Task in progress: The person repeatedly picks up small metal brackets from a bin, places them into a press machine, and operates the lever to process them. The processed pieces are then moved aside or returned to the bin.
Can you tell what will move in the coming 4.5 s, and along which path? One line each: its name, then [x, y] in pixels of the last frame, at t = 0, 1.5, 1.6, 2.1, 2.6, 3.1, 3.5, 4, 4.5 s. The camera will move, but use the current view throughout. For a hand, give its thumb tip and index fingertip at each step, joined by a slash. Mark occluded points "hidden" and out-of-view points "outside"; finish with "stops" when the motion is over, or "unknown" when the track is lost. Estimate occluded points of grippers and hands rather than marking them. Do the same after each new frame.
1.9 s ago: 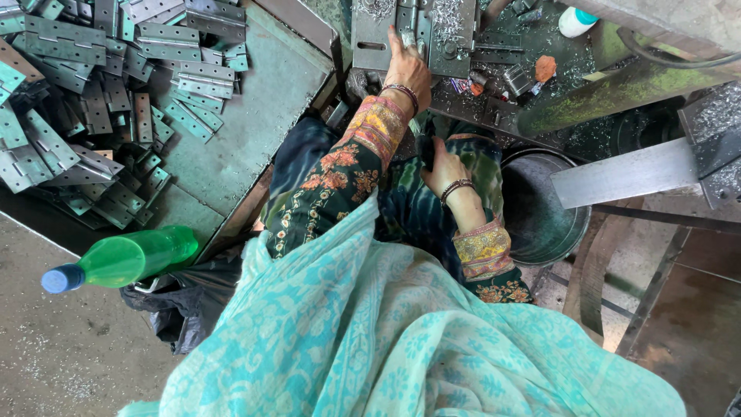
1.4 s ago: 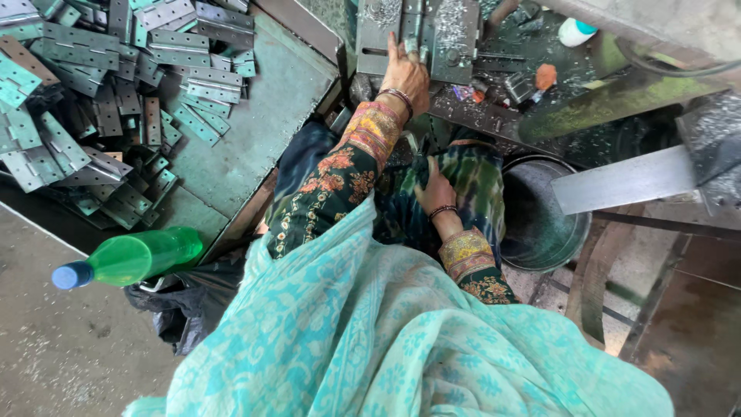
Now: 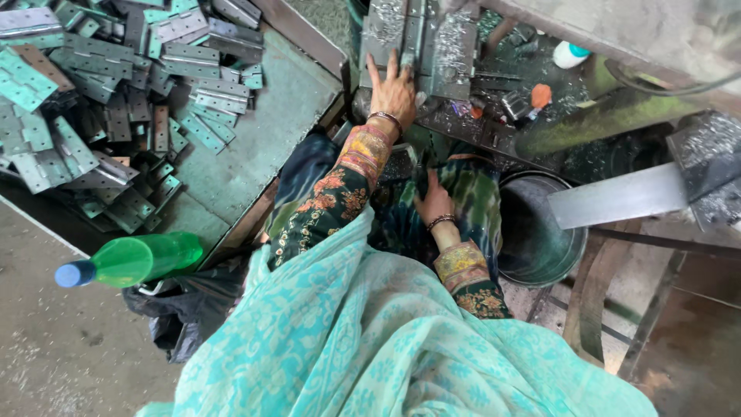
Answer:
metal press lever with black grip: [419, 171] [420, 176] [422, 175] [420, 187] [424, 165] [425, 166] [424, 161] [424, 161] [425, 152]
steel hinge: [412, 56] [419, 40] [420, 36] [426, 39] [416, 57] [413, 98] [418, 104] [429, 85] [417, 75]
left hand: [412, 101]/[404, 83] [421, 80]/[414, 66] [419, 80]/[414, 71] [415, 70]/[414, 59] [411, 94]/[405, 86] [404, 124]/[406, 109] [395, 112]/[393, 107] [400, 85]/[391, 59] [416, 103]/[410, 98]
right hand: [412, 197]/[430, 168] [414, 199]/[432, 172] [417, 196]/[435, 168] [414, 208]/[432, 182] [425, 192]/[438, 164] [424, 191]/[439, 161] [445, 132]/[451, 119] [441, 114]/[442, 100] [430, 162]/[438, 140]

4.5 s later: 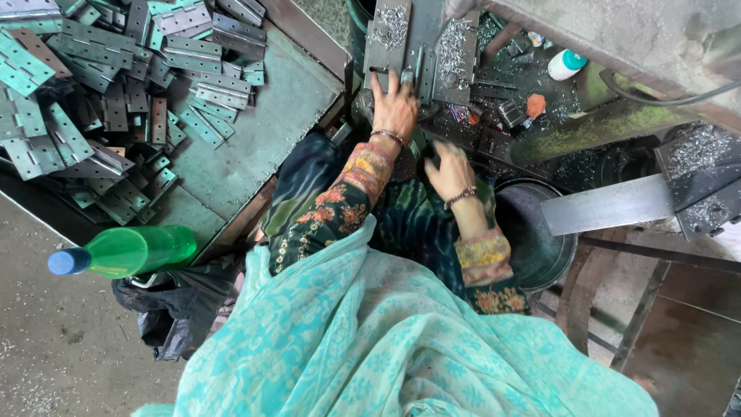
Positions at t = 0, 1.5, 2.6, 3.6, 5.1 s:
metal press lever with black grip: [424, 151] [425, 171] [419, 181] [416, 166] [417, 166]
steel hinge: [418, 75] [424, 47] [428, 27] [416, 26] [416, 26]
steel hinge: [205, 126] [205, 126] [205, 126] [197, 118] [364, 80]
left hand: [417, 103]/[411, 98] [414, 77]/[413, 72] [421, 57]/[421, 52] [232, 142]/[217, 133] [360, 88]/[341, 59]
right hand: [428, 160]/[436, 139] [424, 197]/[441, 168] [411, 200]/[429, 173] [418, 192]/[435, 161] [416, 193]/[435, 162]

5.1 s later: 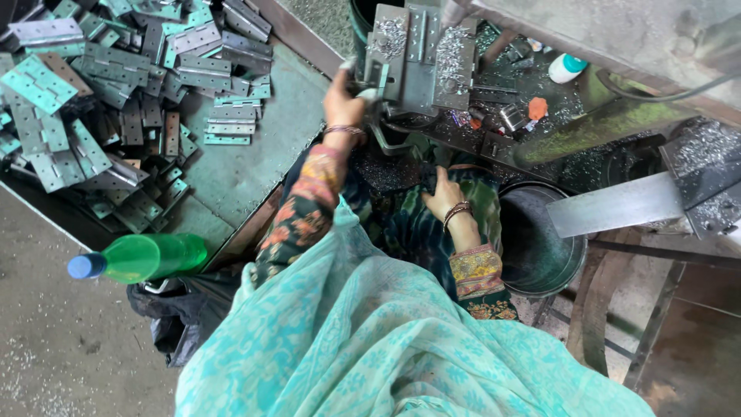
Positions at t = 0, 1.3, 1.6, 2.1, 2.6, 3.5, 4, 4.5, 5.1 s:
metal press lever with black grip: [424, 169] [420, 184] [425, 181] [427, 176] [417, 189] [422, 176] [422, 173] [427, 167] [427, 167]
steel hinge: [373, 85] [418, 67] [425, 58] [424, 54] [424, 52] [421, 56] [415, 109] [438, 113] [422, 85]
left hand: [369, 94]/[351, 67] [412, 103]/[414, 92] [413, 93]/[418, 81] [415, 85]/[416, 74] [417, 79]/[419, 70] [413, 84]/[412, 74] [398, 137]/[401, 127] [409, 111]/[408, 101] [415, 121]/[411, 104]
right hand: [423, 195]/[442, 165] [417, 204]/[438, 178] [419, 202]/[440, 176] [425, 202]/[443, 174] [413, 210]/[433, 184] [420, 202]/[439, 174] [419, 198]/[438, 173] [449, 125]/[454, 115] [426, 133]/[426, 103]

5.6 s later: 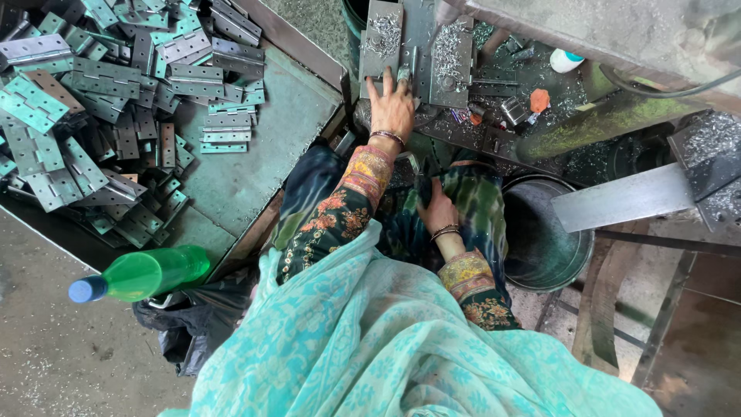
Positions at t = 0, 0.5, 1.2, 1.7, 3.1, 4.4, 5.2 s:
steel hinge: [413, 73] [411, 74] [412, 59] [415, 53] [415, 32] stops
steel hinge: [225, 141] [225, 141] [225, 141] [225, 141] [225, 141] [252, 176] [395, 88]
steel hinge: [227, 125] [227, 125] [227, 125] [227, 125] [227, 125] [263, 162] [260, 184]
left hand: [407, 104]/[406, 95] [408, 102]/[405, 94] [408, 89]/[407, 81] [413, 78]/[408, 70] [411, 72]/[410, 62] [274, 179]/[270, 167] [405, 121]/[400, 92]

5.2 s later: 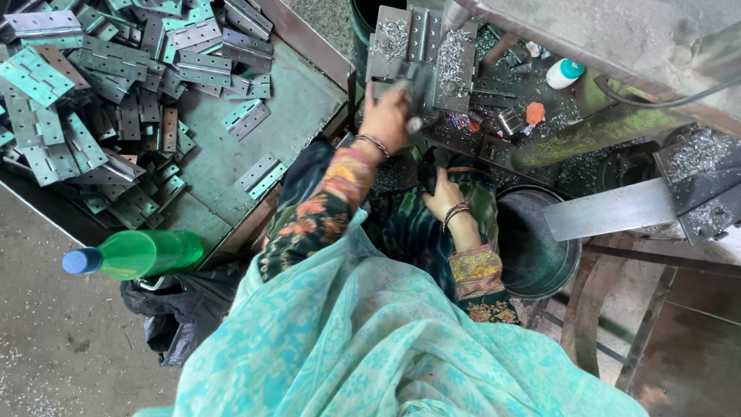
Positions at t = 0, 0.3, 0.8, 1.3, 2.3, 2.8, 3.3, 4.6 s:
metal press lever with black grip: [425, 169] [426, 172] [426, 172] [426, 170] [435, 177] [424, 155] [428, 160] [416, 186]
steel hinge: [408, 88] [417, 86] [419, 85] [420, 85] [427, 91] [423, 82] [423, 74] [423, 62]
left hand: [412, 123]/[409, 95] [421, 124]/[417, 102] [417, 124]/[418, 106] [418, 124]/[416, 106] [414, 129]/[414, 115] [418, 114]/[411, 102] [417, 108]/[412, 98] [418, 93]/[415, 82]
right hand: [423, 195]/[442, 166] [423, 196]/[441, 169] [425, 197]/[443, 167] [424, 195]/[443, 163] [425, 148]/[438, 109] [420, 171]/[441, 131] [425, 185]/[446, 149] [414, 206]/[431, 179]

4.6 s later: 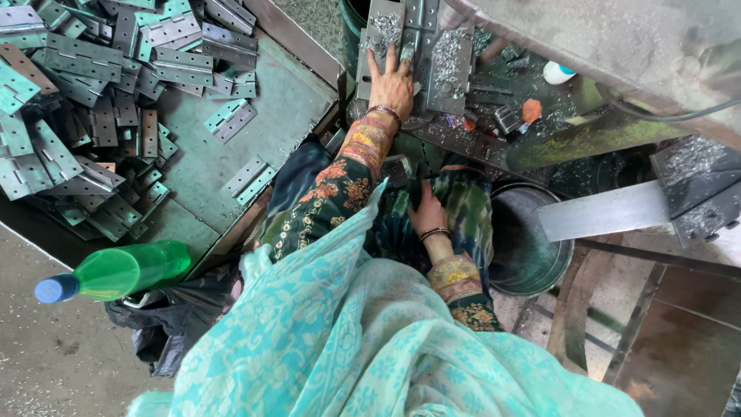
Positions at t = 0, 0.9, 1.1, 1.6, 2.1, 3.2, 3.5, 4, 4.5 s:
metal press lever with black grip: [412, 184] [413, 179] [418, 173] [411, 183] [411, 187] [414, 166] [409, 165] [414, 170] [414, 170]
steel hinge: [415, 56] [415, 51] [414, 50] [415, 41] [415, 44] [399, 96] [401, 101] [420, 91] [413, 78]
left hand: [410, 87]/[407, 75] [411, 84]/[407, 72] [408, 79]/[404, 70] [409, 73]/[406, 63] [412, 76]/[406, 66] [388, 130]/[389, 115] [389, 126]/[394, 110] [387, 105]/[391, 91] [400, 113]/[400, 91]
right hand: [410, 204]/[428, 176] [409, 199]/[426, 174] [418, 197]/[433, 165] [408, 203]/[424, 177] [409, 207]/[425, 179] [413, 189]/[426, 160] [405, 187]/[422, 161] [442, 107]/[452, 92] [415, 126]/[409, 103]

